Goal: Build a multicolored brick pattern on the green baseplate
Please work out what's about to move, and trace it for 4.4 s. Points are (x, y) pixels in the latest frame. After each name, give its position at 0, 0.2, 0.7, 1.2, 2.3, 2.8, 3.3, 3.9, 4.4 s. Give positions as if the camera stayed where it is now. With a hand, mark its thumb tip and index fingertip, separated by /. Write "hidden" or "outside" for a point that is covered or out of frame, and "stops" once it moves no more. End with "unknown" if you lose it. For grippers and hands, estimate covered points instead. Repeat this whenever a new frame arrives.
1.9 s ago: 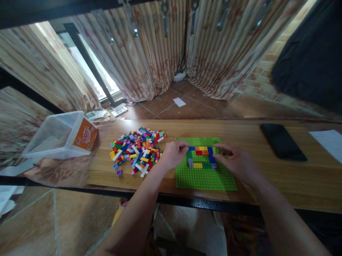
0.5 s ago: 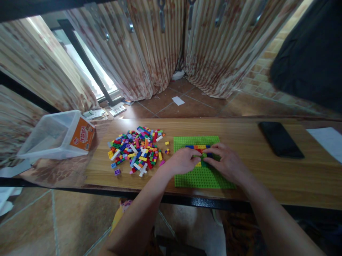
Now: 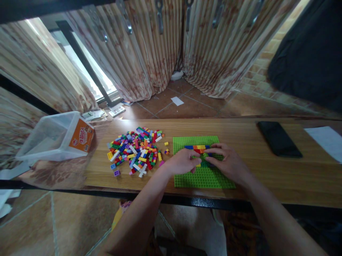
left hand: (201, 161)/(201, 167) (202, 161)/(200, 169) (203, 161)/(201, 168) (207, 164)/(208, 168) (209, 169)/(204, 163) (210, 172)/(204, 158) stops

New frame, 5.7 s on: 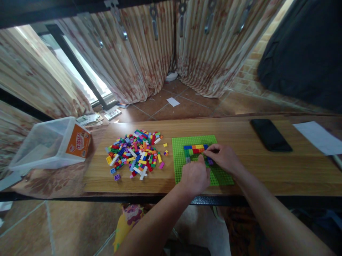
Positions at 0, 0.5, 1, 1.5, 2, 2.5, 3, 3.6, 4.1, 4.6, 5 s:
bunch of red, white and blue bricks: hidden hidden hidden hidden hidden hidden hidden hidden (142, 137) (185, 149) (190, 149)
left hand: (208, 169)/(201, 157) (208, 170)/(201, 156) (207, 169)/(201, 156) (208, 170)/(201, 156) (208, 170)/(201, 157) (209, 170)/(203, 158) (186, 153)/(188, 154) (151, 140)/(141, 131) (150, 137)/(142, 128) (178, 134)/(195, 146) (180, 134)/(198, 151)
right hand: (204, 151)/(205, 155) (204, 151)/(206, 154) (206, 152)/(206, 154) (207, 153)/(207, 155) (207, 154)/(207, 156) (206, 154)/(207, 157) (206, 150)/(208, 153) (205, 149)/(208, 152) (205, 149)/(207, 151) (193, 151)/(190, 143) (192, 149)/(189, 146)

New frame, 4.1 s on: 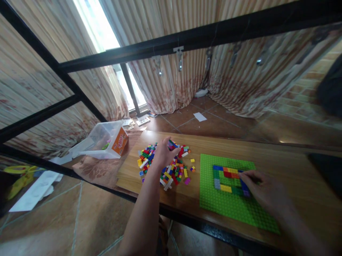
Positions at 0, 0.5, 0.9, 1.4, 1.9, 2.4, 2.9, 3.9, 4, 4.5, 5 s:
bunch of red, white and blue bricks: (172, 147) (218, 169) (224, 171) (229, 171) (229, 171) (230, 172) stops
left hand: (180, 149)/(173, 139) (212, 152)/(230, 169) (214, 152)/(233, 175) (236, 168)/(232, 174) (233, 163)/(226, 170) (230, 163)/(223, 170) (213, 159)/(215, 166) (189, 162)/(192, 159) (191, 160)/(194, 158) (232, 170)/(230, 179) (217, 160)/(223, 170)
right hand: (240, 174)/(241, 177) (228, 174)/(224, 164) (226, 172)/(222, 167) (233, 167)/(228, 166) (232, 168)/(226, 168) (232, 168)/(227, 169) (232, 168)/(227, 168) (233, 170)/(227, 167) (233, 171)/(227, 167) (236, 170)/(234, 167) (237, 168)/(226, 168)

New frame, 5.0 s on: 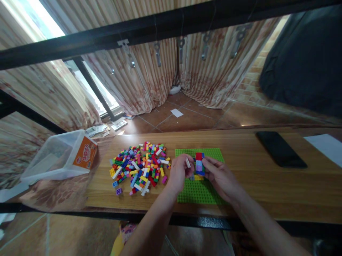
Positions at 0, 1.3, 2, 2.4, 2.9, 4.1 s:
bunch of red, white and blue bricks: (200, 164) (199, 167) (201, 161) (200, 162) (193, 167) hidden
blue brick: hidden hidden hidden hidden (203, 155) (178, 181)
left hand: (187, 154)/(193, 163) (192, 159)/(196, 169) (207, 163)/(200, 168) (202, 162)/(200, 168) (190, 153)/(195, 163) (158, 152)/(158, 159)
right hand: (202, 159)/(195, 160) (201, 159)/(193, 163) (207, 153)/(201, 160) (206, 152)/(198, 156) (205, 152)/(200, 159) (173, 182)/(172, 183)

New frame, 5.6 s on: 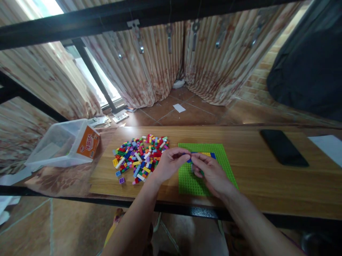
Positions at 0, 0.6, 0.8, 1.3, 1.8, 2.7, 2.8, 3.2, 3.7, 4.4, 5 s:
blue brick: (190, 158) (195, 154) (195, 157) (204, 159) (205, 164) stops
dark green brick: hidden hidden (229, 154) (220, 163) hidden hidden hidden hidden hidden hidden hidden
left hand: (190, 155)/(191, 156) (197, 156)/(197, 154) (198, 162)/(201, 157) (205, 161)/(204, 160) (205, 161)/(207, 164) (202, 162)/(205, 164) (201, 163)/(205, 163) (202, 163)/(204, 163) (203, 162)/(205, 163) (203, 166)/(203, 175) (209, 164)/(205, 170)
right hand: (192, 156)/(189, 158) (215, 157)/(214, 153) (220, 156)/(219, 152) (207, 166)/(203, 156) (208, 168)/(203, 161) (207, 167)/(203, 163) (207, 167)/(203, 163) stops

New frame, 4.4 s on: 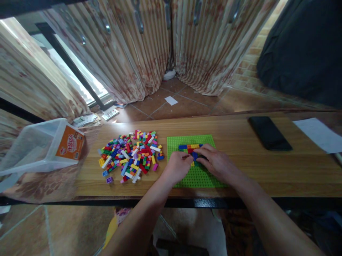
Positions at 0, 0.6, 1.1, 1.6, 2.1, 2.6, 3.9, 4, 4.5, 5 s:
left hand: (192, 159)/(191, 168) (196, 156)/(192, 163) (197, 159)/(195, 166) (198, 159)/(194, 168) (198, 160)/(195, 168) (198, 163)/(200, 162) (199, 166)/(197, 156) (199, 165)/(197, 156) (201, 170)/(200, 163) (204, 177)/(200, 179)
right hand: (198, 158)/(192, 153) (199, 158)/(193, 153) (199, 159)/(193, 155) (199, 161)/(194, 155) (199, 160)/(194, 154) (201, 159)/(195, 153) (216, 147)/(213, 143) (214, 147)/(211, 144) (191, 148)/(192, 147) (166, 149)/(163, 149)

